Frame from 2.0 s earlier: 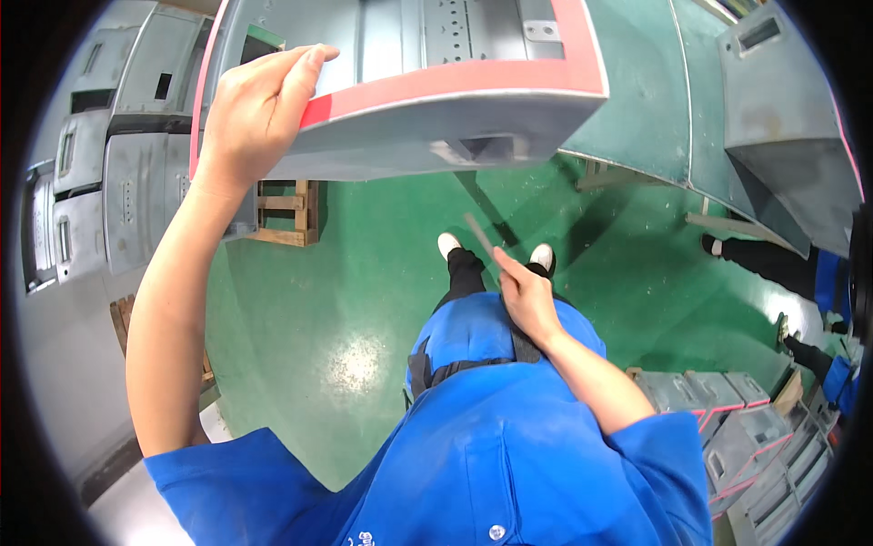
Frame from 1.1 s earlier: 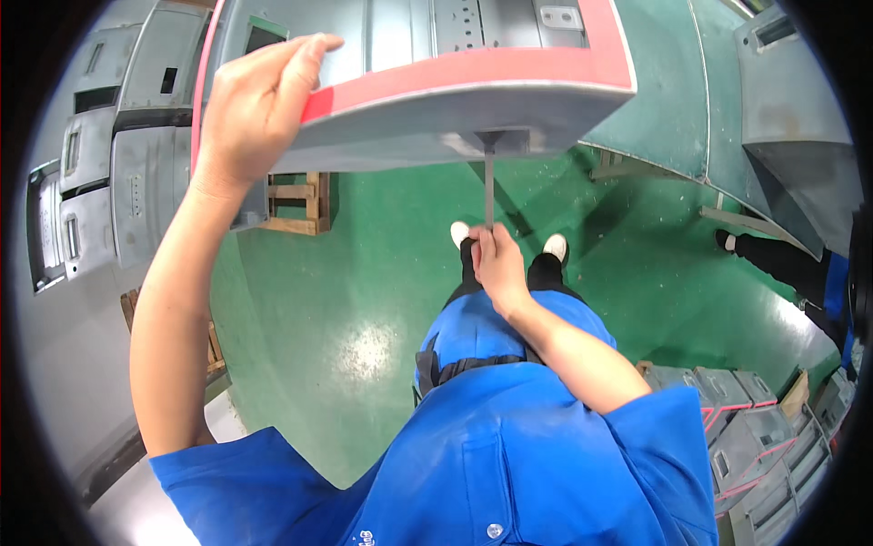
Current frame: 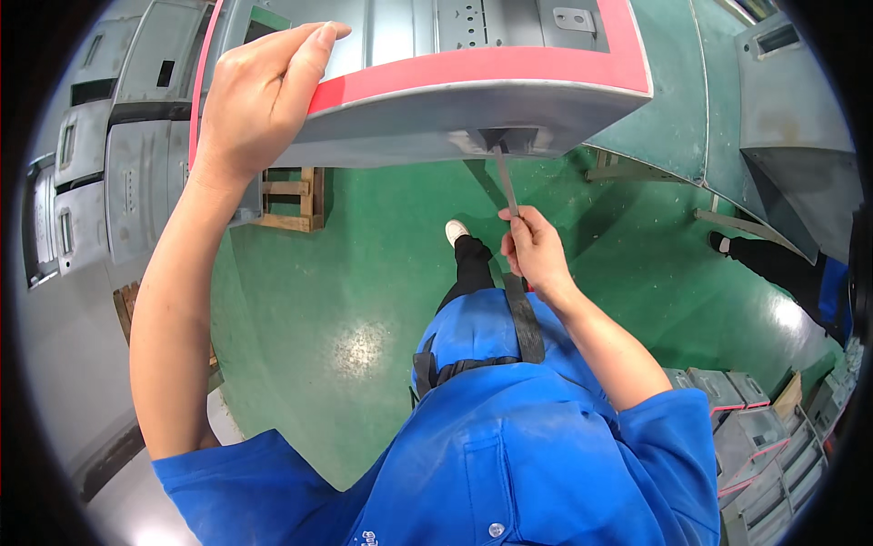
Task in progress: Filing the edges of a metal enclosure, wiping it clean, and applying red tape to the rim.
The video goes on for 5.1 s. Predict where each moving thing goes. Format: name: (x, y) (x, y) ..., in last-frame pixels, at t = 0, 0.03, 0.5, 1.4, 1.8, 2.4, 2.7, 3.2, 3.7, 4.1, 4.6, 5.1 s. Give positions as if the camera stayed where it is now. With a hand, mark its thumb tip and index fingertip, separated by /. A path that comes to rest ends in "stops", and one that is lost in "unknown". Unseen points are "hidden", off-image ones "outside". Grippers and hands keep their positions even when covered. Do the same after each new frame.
flat metal file with red handle: (513, 210) (515, 211) (537, 189) (556, 173) (555, 163) (556, 163) (552, 163) (554, 163) (555, 164) (545, 166) (543, 176) (551, 192)
left hand: (318, 34)/(331, 31) (319, 34)/(332, 29) (515, 195)/(516, 186) (519, 154)/(528, 161) (508, 150)/(530, 165) (510, 152)/(529, 170) (506, 152)/(526, 168) (508, 153)/(529, 169) (513, 153)/(532, 171) (513, 152)/(531, 172) (505, 156)/(523, 172) (501, 164)/(520, 175)
right hand: (514, 220)/(503, 211) (515, 220)/(505, 211) (546, 195)/(535, 203) (595, 188)/(569, 166) (586, 175)/(559, 159) (590, 174)/(562, 159) (590, 175)/(560, 161) (589, 175)/(554, 156) (586, 177)/(551, 157) (585, 179)/(549, 160) (582, 196)/(548, 170) (573, 209)/(552, 180)

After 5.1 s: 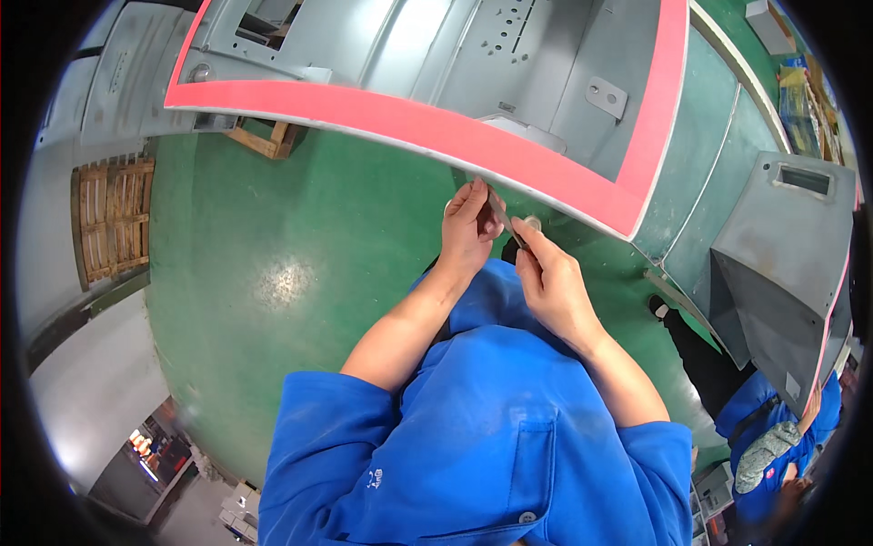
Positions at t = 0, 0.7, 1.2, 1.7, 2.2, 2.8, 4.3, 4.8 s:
flat metal file with red handle: (510, 228) (456, 218) (450, 211) (444, 205) (430, 213) (419, 211) (443, 205) (442, 206)
left hand: (474, 180)/(488, 198) (455, 183)/(458, 209) (451, 180)/(451, 206) (447, 175)/(448, 201) (430, 188)/(435, 211) (432, 187)/(431, 208) (449, 185)/(447, 208) (452, 186)/(449, 208)
right hand: (524, 253)/(516, 219) (442, 269)/(466, 223) (426, 257)/(456, 223) (419, 258)/(454, 223) (398, 272)/(435, 235) (394, 265)/(428, 229) (430, 237)/(453, 209) (428, 237)/(450, 210)

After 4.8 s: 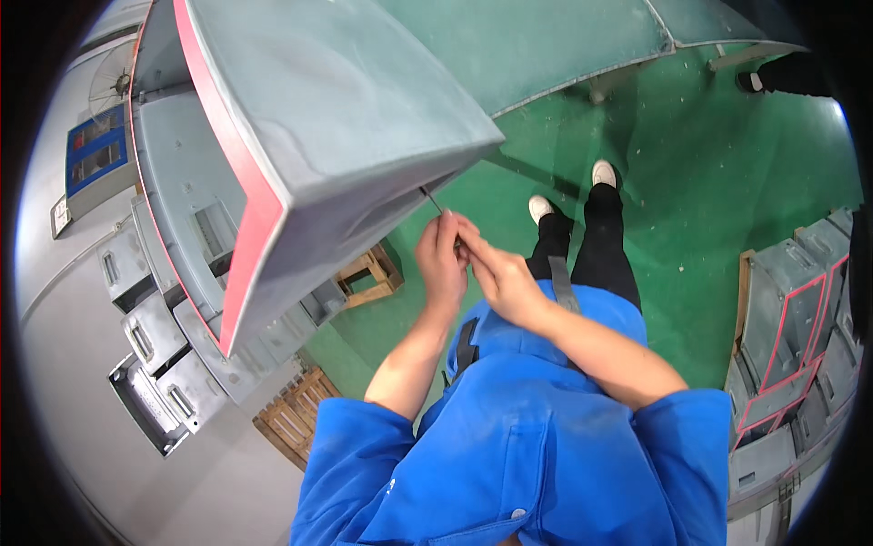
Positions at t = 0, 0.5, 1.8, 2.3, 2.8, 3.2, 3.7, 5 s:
flat metal file with red handle: (457, 232) (461, 238) (461, 247) (458, 239) (459, 241) (459, 227) (462, 226) (475, 257)
left hand: (445, 213)/(466, 227) (452, 217)/(468, 232) (453, 223)/(467, 239) (448, 221)/(473, 230) (452, 232)/(474, 241) (450, 211)/(469, 221) (454, 214)/(471, 225) (467, 258)/(477, 232)
right hand: (477, 263)/(465, 228) (476, 260)/(464, 231) (474, 267)/(459, 240) (479, 270)/(467, 232) (475, 271)/(466, 236) (482, 254)/(467, 226) (485, 250)/(470, 223) (497, 269)/(480, 241)

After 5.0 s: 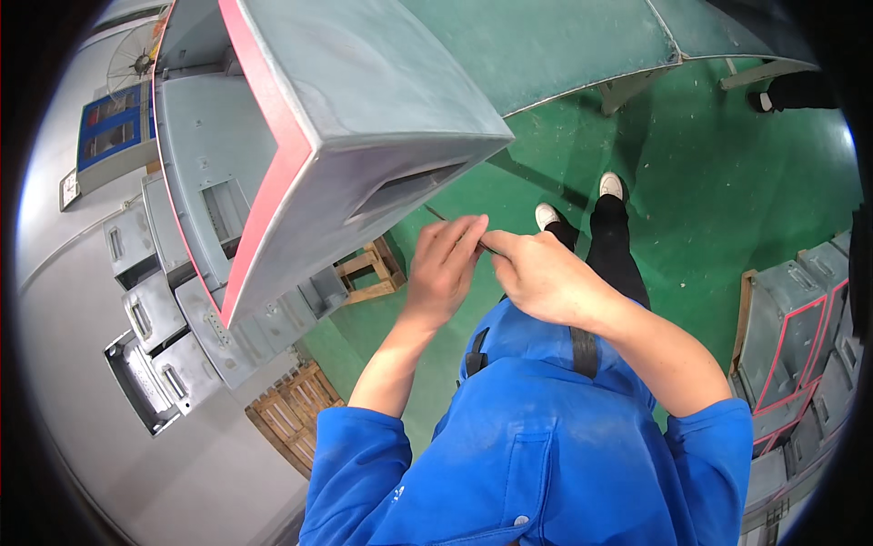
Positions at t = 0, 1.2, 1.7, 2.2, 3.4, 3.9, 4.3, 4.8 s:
flat metal file with red handle: (480, 244) (386, 188) (380, 196) (382, 197) (390, 188) (392, 189) (524, 253) (515, 231)
left hand: (472, 246)/(484, 220) (430, 190)/(417, 180) (425, 196)/(407, 182) (427, 195)/(408, 180) (428, 185)/(403, 169) (427, 189)/(412, 177) (504, 236)/(504, 206) (450, 269)/(469, 242)
right hand: (501, 257)/(486, 230) (403, 202)/(416, 193) (406, 212)/(415, 202) (406, 216)/(420, 209) (407, 206)/(423, 197) (411, 207)/(422, 196) (520, 270)/(515, 248) (535, 262)/(524, 230)

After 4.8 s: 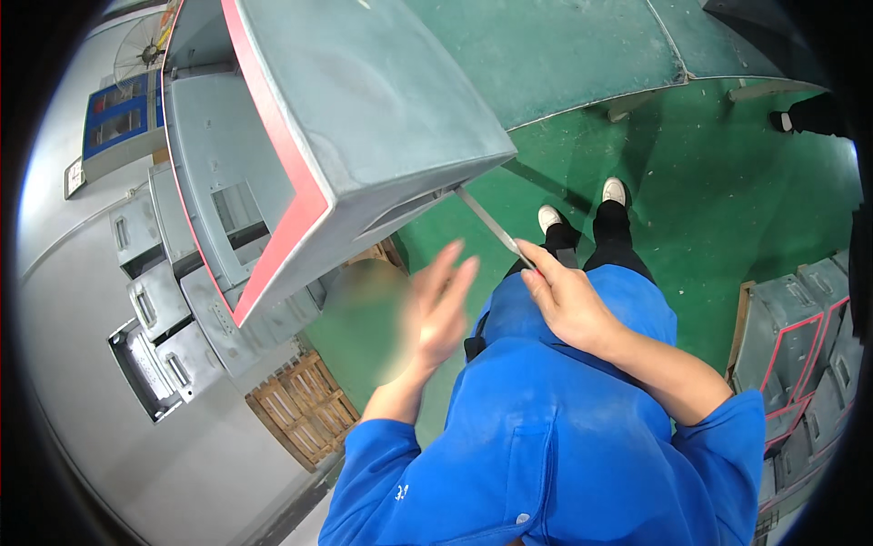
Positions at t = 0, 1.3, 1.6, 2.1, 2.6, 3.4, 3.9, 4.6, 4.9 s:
flat metal file with red handle: (513, 246) (459, 232) (450, 235) (447, 229) (451, 228) (483, 244) (478, 245) (480, 245) (477, 236)
left hand: (450, 280)/(468, 257) (308, 275)/(268, 202) (305, 280)/(270, 210) (303, 272)/(267, 202) (302, 265)/(266, 203) (307, 277)/(269, 211) (309, 282)/(274, 214) (306, 282)/(269, 215) (301, 278)/(268, 215)
right hand: (530, 277)/(522, 245) (475, 287)/(471, 235) (465, 298)/(464, 238) (457, 293)/(461, 235) (470, 288)/(467, 229) (495, 261)/(487, 247) (484, 257)/(477, 246) (484, 262)/(482, 244) (493, 272)/(487, 238)

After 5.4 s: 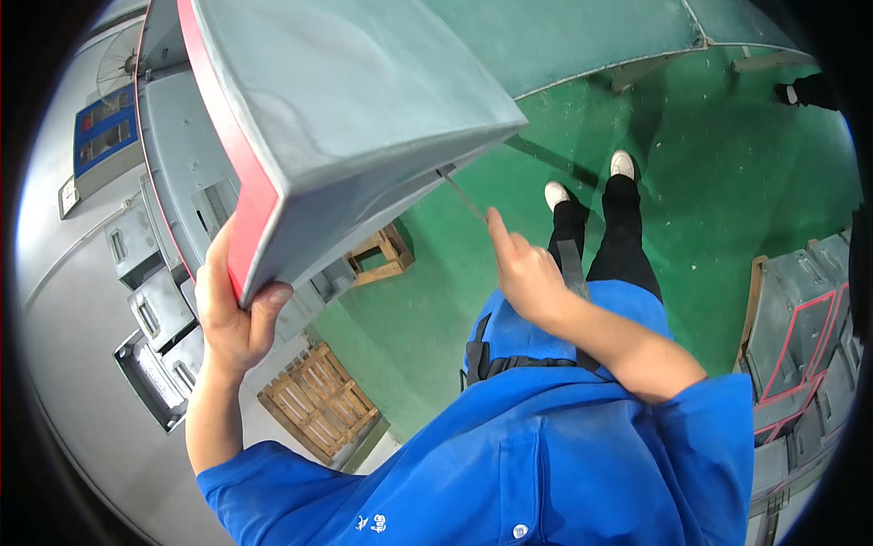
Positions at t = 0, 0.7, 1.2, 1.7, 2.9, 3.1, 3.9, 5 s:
flat metal file with red handle: (486, 221) (512, 245) (474, 208) (461, 242) (395, 283) (389, 259) (389, 267) (482, 273)
left hand: (289, 287)/(241, 217) (295, 292)/(244, 215) (291, 288)/(240, 219) (286, 287)/(241, 220) (282, 275)/(247, 187) (278, 276)/(249, 180) (269, 277)/(246, 174) (258, 264)/(237, 179)
right hand: (510, 261)/(499, 216) (532, 277)/(519, 235) (496, 250)/(480, 207) (494, 283)/(476, 241) (426, 334)/(401, 277) (428, 313)/(403, 254) (418, 321)/(401, 262) (494, 298)/(480, 271)

